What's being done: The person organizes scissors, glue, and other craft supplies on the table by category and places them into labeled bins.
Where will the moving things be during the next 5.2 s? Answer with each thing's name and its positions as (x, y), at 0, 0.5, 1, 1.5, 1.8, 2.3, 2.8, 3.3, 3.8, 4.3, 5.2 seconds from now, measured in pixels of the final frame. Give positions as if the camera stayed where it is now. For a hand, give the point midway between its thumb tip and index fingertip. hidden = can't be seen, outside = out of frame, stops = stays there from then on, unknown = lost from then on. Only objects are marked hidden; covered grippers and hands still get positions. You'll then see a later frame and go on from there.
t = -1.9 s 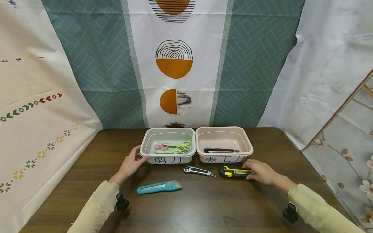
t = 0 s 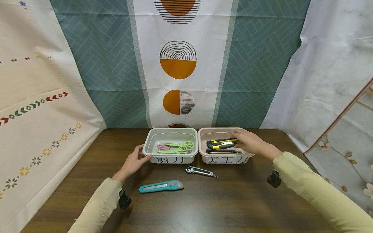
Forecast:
right hand: (231, 143) (228, 140) (226, 142) (225, 143) (224, 144) (224, 142) (223, 138) (220, 142) (208, 152) (191, 166) (170, 184)

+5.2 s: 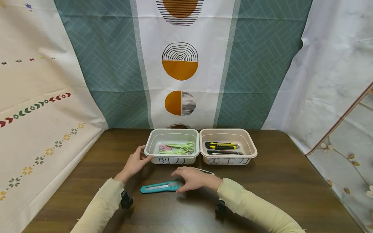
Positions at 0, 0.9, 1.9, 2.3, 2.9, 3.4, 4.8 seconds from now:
teal utility knife: (163, 187) (162, 188) (173, 189) (177, 181) (185, 169) (194, 159) (221, 142)
right hand: (172, 185) (172, 190) (183, 187) (188, 180) (195, 168) (205, 159) (229, 144)

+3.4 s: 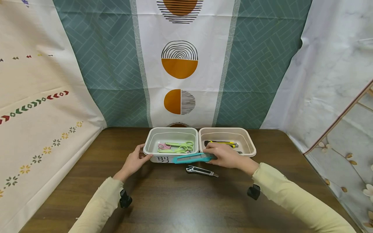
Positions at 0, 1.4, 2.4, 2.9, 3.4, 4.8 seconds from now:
teal utility knife: (193, 158) (220, 141) (223, 142) (222, 144) (221, 144) (224, 147)
right hand: (204, 158) (228, 143) (231, 142) (229, 143) (230, 143) (212, 156)

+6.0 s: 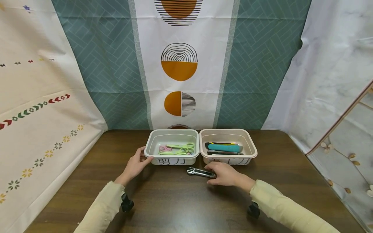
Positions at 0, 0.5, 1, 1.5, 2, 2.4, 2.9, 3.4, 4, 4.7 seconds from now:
silver and black utility knife: (202, 173) (202, 172) (202, 175) (200, 178) (201, 180) (202, 177) (204, 172) (209, 160) (216, 149) hidden
right hand: (204, 176) (205, 176) (207, 179) (206, 180) (207, 181) (208, 179) (211, 173) (215, 161) (223, 151) unknown

